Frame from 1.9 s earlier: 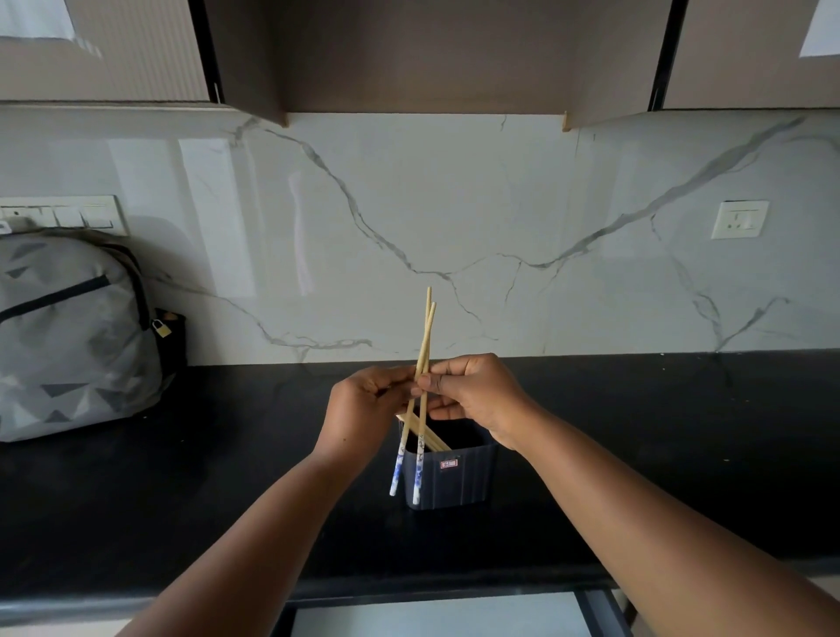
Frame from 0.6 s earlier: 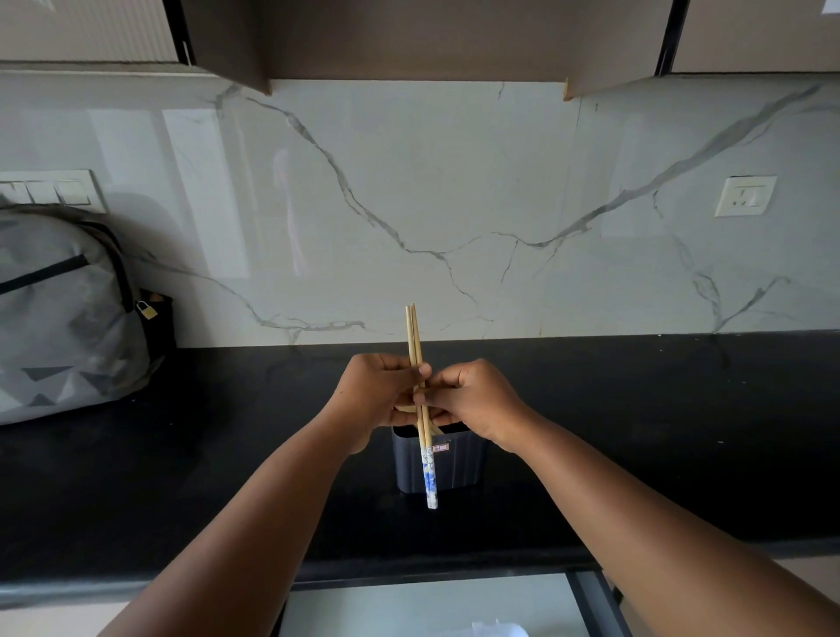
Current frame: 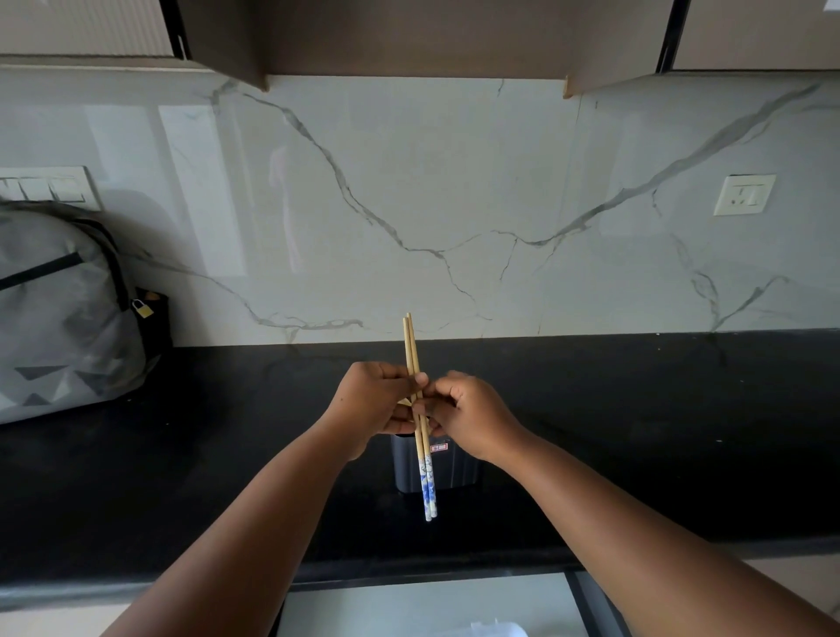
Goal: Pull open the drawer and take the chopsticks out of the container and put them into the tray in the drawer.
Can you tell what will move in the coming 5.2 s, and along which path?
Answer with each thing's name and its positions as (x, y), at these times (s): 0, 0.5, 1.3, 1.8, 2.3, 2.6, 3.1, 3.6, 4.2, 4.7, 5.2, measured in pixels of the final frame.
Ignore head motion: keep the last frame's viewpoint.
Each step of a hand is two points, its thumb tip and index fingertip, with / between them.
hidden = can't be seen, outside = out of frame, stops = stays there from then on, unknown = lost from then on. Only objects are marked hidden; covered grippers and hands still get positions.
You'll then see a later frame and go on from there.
pair of wooden chopsticks with blue-patterned ends: (419, 416) (435, 446) outside outside outside outside outside outside outside outside hidden
pair of wooden chopsticks with blue-patterned ends: hidden hidden hidden hidden hidden hidden hidden (409, 407) (409, 404) (452, 316) (449, 372)
left hand: (426, 377)/(426, 384) (428, 412)/(428, 433) (372, 521)/(345, 477) (371, 521)/(345, 478) (371, 520)/(345, 479) (371, 520)/(344, 478) (364, 528)/(344, 480) (371, 521)/(345, 477) (371, 521)/(344, 475) (373, 520)/(343, 481) (451, 379)/(458, 351)
right hand: (417, 404)/(414, 406) (422, 443)/(424, 445) outside outside outside outside (357, 586)/(348, 585) (406, 422)/(399, 405) (408, 403)/(412, 400) (450, 303)/(450, 309) (447, 344)/(448, 347)

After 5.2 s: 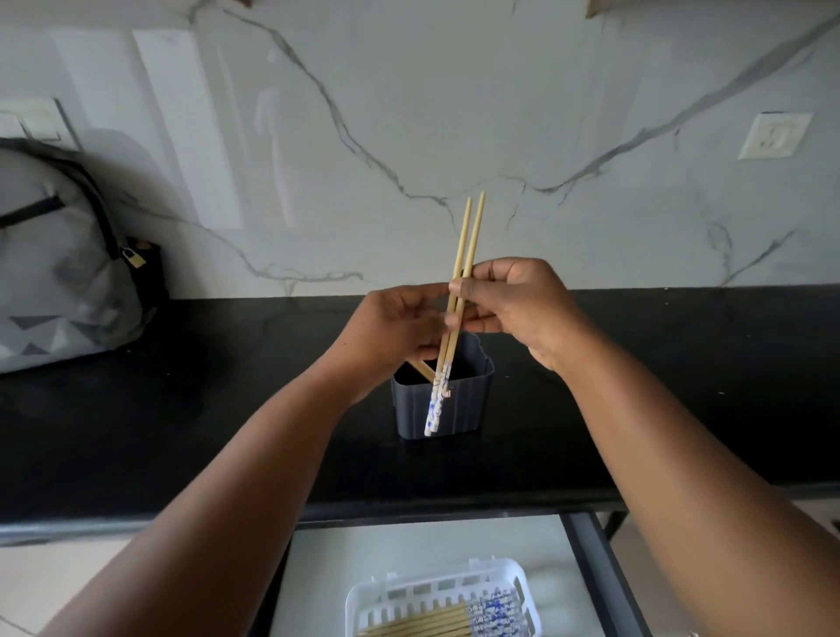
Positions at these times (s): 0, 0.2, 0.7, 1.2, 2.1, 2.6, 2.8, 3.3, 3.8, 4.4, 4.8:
pair of wooden chopsticks with blue-patterned ends: (454, 315) (460, 326) (456, 334) (461, 356) (431, 535) (436, 612) (438, 598) (437, 604) (438, 594) stops
left hand: (455, 323)/(464, 294) (463, 339)/(475, 305) (453, 335)/(471, 309) (462, 355)/(476, 341) (375, 463)/(355, 433) (340, 465)/(312, 428) stops
right hand: (452, 286)/(453, 289) (456, 294)/(456, 293) (449, 307)/(449, 295) (454, 332)/(462, 309) (420, 533)/(416, 532) (440, 614)/(425, 609) (446, 601)/(433, 596) (436, 603)/(426, 600) (456, 590)/(445, 598) (426, 352)/(416, 356) (416, 366)/(427, 370)

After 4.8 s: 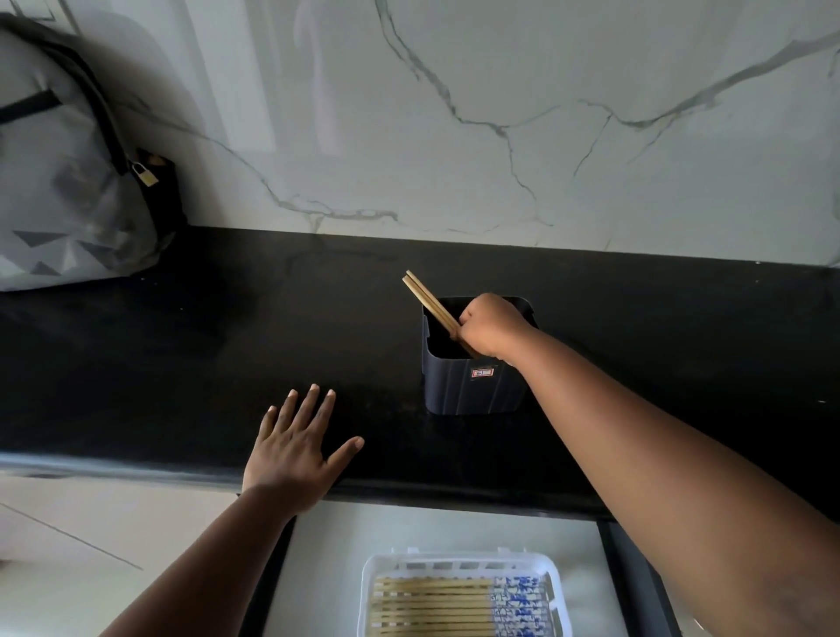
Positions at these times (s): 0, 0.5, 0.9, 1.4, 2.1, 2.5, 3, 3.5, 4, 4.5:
pair of wooden chopsticks with blue-patterned ends: (459, 332) (462, 325) (505, 234) (497, 300) (493, 324) (500, 338) (493, 344) (497, 341) (472, 437) (468, 600)
left hand: (355, 438)/(326, 385) (354, 438)/(325, 385) (354, 439)/(324, 388) (492, 238)/(490, 239) (531, 236)/(527, 237) (538, 259)/(532, 260) (530, 272)/(523, 272) (514, 271)/(519, 277) (471, 357)/(467, 366) (388, 456)/(363, 391)
right hand: (453, 335)/(464, 340) (451, 331)/(464, 334) (491, 240)/(499, 233) (484, 294)/(487, 283) (476, 323)/(479, 311) (486, 330)/(490, 320) (480, 333)/(482, 331) (480, 335)/(491, 341) (459, 440)/(461, 438) (478, 598)/(486, 614)

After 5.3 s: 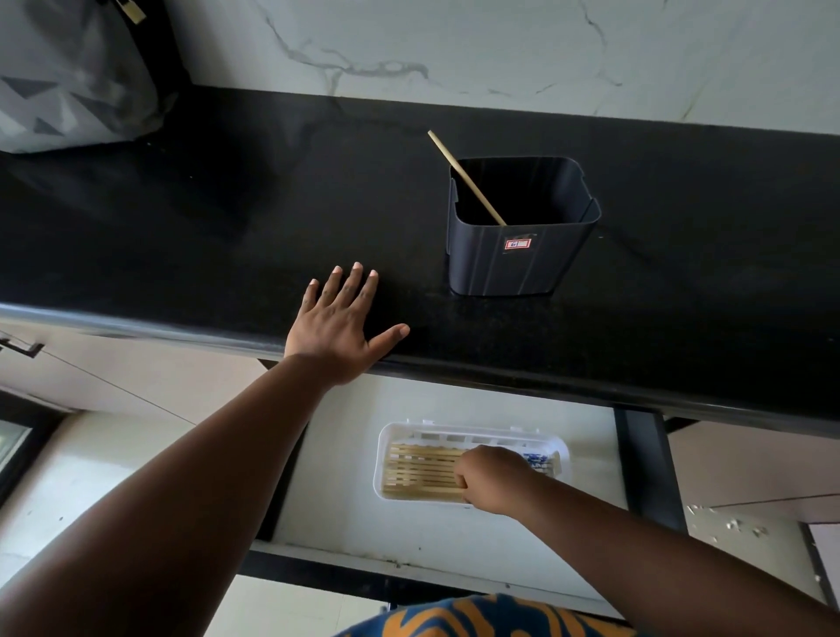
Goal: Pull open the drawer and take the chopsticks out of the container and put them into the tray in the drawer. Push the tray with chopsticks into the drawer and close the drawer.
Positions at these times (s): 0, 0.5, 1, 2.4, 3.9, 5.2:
single wooden chopstick with blue-patterned end: (492, 211) (492, 211) (492, 211) (477, 306) (471, 487) hidden
kitchen drawer with black rim and handle: (457, 479) (457, 479) (457, 479) (457, 479) (457, 479) (480, 583)
left hand: (402, 322)/(371, 269) (402, 323)/(372, 269) (401, 326)/(371, 271) (403, 323)/(372, 267) (391, 333)/(367, 283) (395, 636)/(373, 539)
right hand: (482, 483)/(475, 489) (473, 478)/(467, 485) (432, 346)/(426, 343) (479, 328)/(472, 305) (486, 493)/(488, 484) outside/(558, 626)

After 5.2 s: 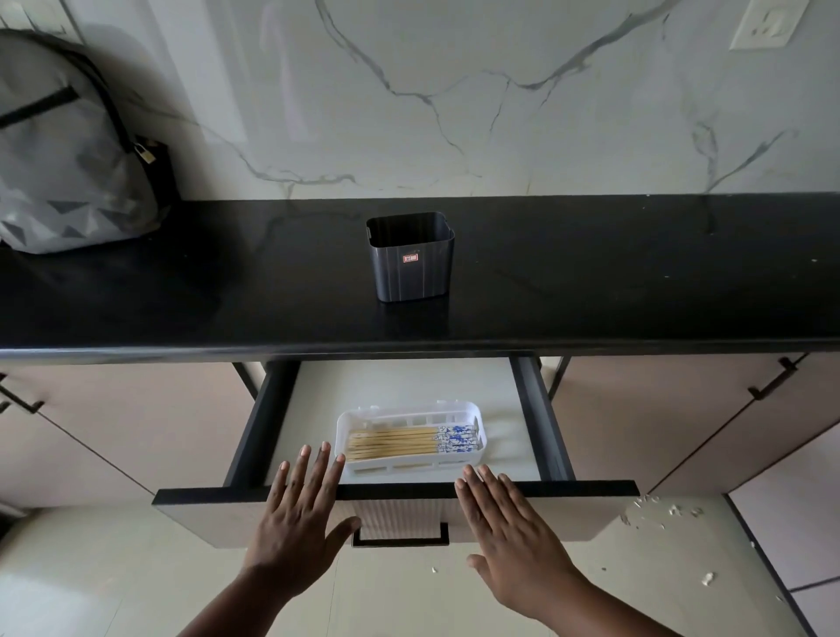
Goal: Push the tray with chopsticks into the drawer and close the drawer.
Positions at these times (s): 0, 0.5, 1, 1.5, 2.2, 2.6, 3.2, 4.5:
kitchen drawer with black rim and handle: (400, 440) (390, 399) (390, 379) (399, 381) (388, 376) (388, 376) hidden hidden
left hand: (355, 523)/(335, 462) (363, 452)/(348, 397) (340, 441)/(337, 377) (341, 447)/(340, 353) (374, 395)/(379, 359) (372, 321)/(372, 279) (359, 207)/(357, 233) (388, 146)/(368, 132)
right hand: (470, 578)/(469, 493) (453, 467)/(458, 397) (452, 423)/(455, 368) (486, 437)/(467, 391) (420, 413)/(423, 376) (402, 325)/(409, 295) (459, 193)/(457, 213) (416, 146)/(453, 123)

